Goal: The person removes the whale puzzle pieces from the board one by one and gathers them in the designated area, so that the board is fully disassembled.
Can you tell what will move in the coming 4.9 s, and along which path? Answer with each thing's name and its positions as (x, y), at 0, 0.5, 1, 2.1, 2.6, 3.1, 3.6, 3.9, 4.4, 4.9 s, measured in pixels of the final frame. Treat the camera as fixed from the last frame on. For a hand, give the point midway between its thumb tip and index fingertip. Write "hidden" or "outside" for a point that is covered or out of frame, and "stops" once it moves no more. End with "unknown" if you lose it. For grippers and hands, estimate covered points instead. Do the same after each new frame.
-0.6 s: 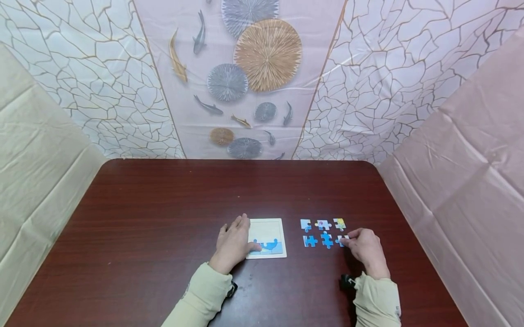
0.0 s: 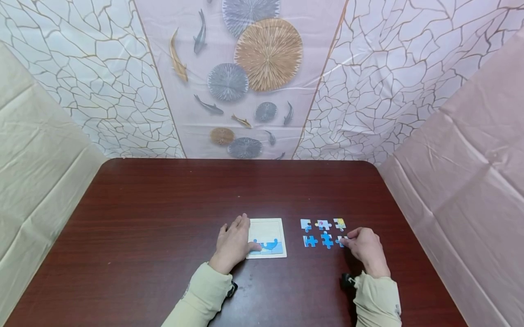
right hand: (349, 239) (348, 240) (337, 226) (267, 242) (266, 242) (264, 245) stops

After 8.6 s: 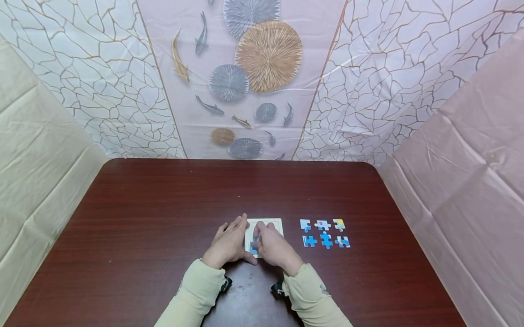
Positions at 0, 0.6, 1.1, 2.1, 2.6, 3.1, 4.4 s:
pale blue corner puzzle piece with blue tab: (254, 247) (255, 248) (252, 244) (257, 234) (258, 231) (259, 233) (313, 259)
right hand: (260, 240) (261, 240) (259, 237) (268, 227) (268, 227) (271, 228) (320, 255)

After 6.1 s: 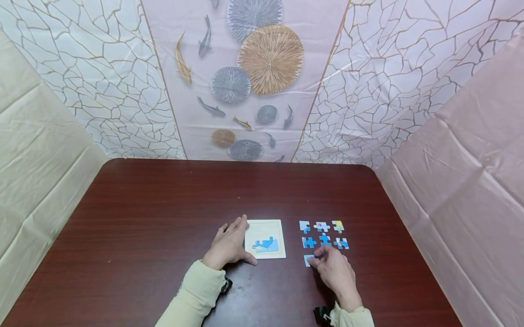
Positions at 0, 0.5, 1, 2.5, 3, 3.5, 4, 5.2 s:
blue puzzle edge piece with white strip: (262, 245) (262, 245) (262, 245) (262, 246) (262, 246) (262, 246) (262, 247) (324, 249)
right hand: (317, 257) (315, 257) (297, 244) (267, 246) (267, 246) (268, 246) (269, 246) (329, 240)

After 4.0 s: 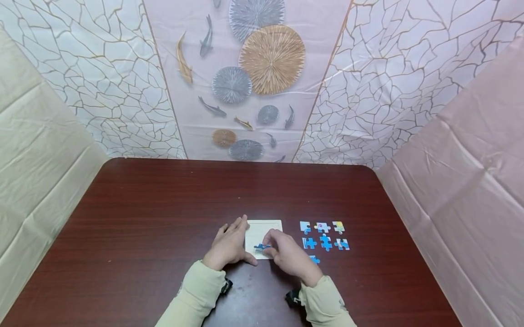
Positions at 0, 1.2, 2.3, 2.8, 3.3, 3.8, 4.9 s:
blue puzzle edge piece with white strip: (263, 247) (325, 250) (332, 262) stops
right hand: (269, 246) (330, 241) (340, 258) stops

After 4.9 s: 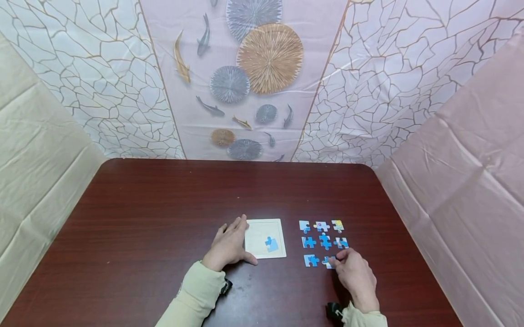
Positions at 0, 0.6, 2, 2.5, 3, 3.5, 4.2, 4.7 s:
blue corner puzzle piece: (272, 244) (272, 244) (272, 244) (271, 246) (270, 248) (282, 243) (339, 243) (351, 258)
right hand: (338, 258) (325, 244) (279, 246) (280, 245) (280, 248) (291, 243) (346, 237) (360, 254)

